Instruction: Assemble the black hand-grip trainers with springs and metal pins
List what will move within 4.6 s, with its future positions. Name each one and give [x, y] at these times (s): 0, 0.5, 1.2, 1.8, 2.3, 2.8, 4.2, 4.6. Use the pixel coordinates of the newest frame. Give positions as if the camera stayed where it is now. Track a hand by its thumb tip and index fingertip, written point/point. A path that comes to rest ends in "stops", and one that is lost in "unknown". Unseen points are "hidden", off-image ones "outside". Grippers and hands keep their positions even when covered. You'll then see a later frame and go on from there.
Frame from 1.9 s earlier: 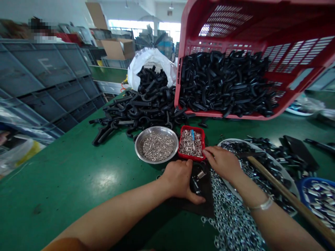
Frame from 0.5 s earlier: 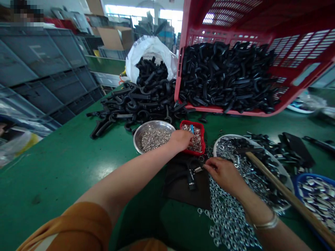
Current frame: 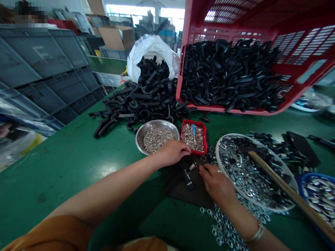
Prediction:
black hand-grip trainer with spring: [186, 174] [185, 175] [187, 177] [194, 181] [193, 182] [188, 176] [189, 172] [189, 172]
small blue-handled screwdriver: [194, 132] [194, 132] [194, 132] [194, 132] [194, 132] [194, 132] [216, 158] [212, 165]
left hand: [190, 153]/[190, 154] [182, 164]/[179, 163] [187, 193]/[185, 170] [185, 181]/[193, 170] [188, 172]/[183, 171] [165, 168]/[165, 166] [186, 167]/[186, 157] [184, 166]/[185, 154]
right hand: [203, 171]/[200, 166] [199, 171]/[194, 163] [205, 176]/[194, 164] [208, 179]/[202, 171] [204, 173]/[202, 174] [203, 161]/[203, 163] [207, 159]/[209, 156] [203, 165]/[206, 163]

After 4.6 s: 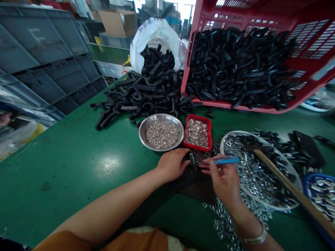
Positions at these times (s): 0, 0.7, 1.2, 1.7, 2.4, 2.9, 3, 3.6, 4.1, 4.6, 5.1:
small blue-handled screwdriver: [220, 162] [220, 164] [221, 157] [215, 158] [209, 158] [207, 128] [203, 126] [197, 127] stops
left hand: [189, 161]/[190, 150] [188, 161]/[188, 149] [188, 160]/[188, 148] [188, 161]/[188, 148] [189, 160]/[188, 148] [173, 142]/[173, 137] [169, 143]/[168, 139] [163, 135]/[163, 135] [188, 157]/[187, 157] [190, 160]/[188, 159] [190, 160]/[188, 159]
right hand: [209, 161]/[212, 160] [209, 162]/[212, 161] [214, 156]/[215, 155] [204, 158]/[207, 156] [199, 159]/[202, 155] [204, 133]/[208, 135] [199, 131]/[202, 134] [169, 135]/[170, 137] [207, 155]/[206, 156] [210, 160]/[205, 158] [210, 160]/[205, 159]

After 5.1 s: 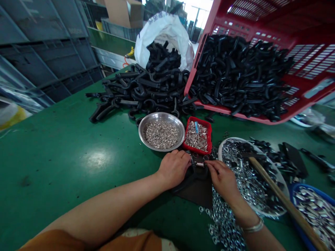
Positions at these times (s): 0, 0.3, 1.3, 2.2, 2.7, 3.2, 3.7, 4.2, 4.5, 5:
right hand: [210, 164]/[204, 163] [210, 165]/[205, 163] [198, 167]/[195, 163] [198, 172]/[196, 170] [200, 171]/[196, 168] [196, 169]/[195, 168] [197, 173]/[194, 168] [196, 169]/[193, 168] [196, 171]/[195, 168] [201, 179]/[196, 170]

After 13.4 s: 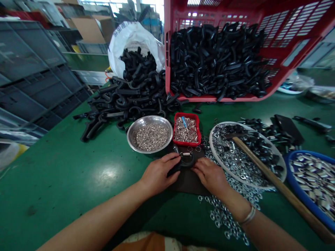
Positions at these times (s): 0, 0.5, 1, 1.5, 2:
right hand: [195, 167]/[194, 166] [196, 157]/[194, 158] stops

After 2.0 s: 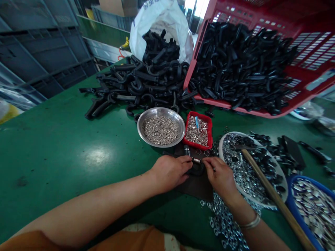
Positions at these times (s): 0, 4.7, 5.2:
black hand-grip trainer with spring: [192, 166] [172, 164] [164, 166]
left hand: [187, 176]/[192, 165] [164, 152]/[177, 161] [156, 154]/[170, 164]

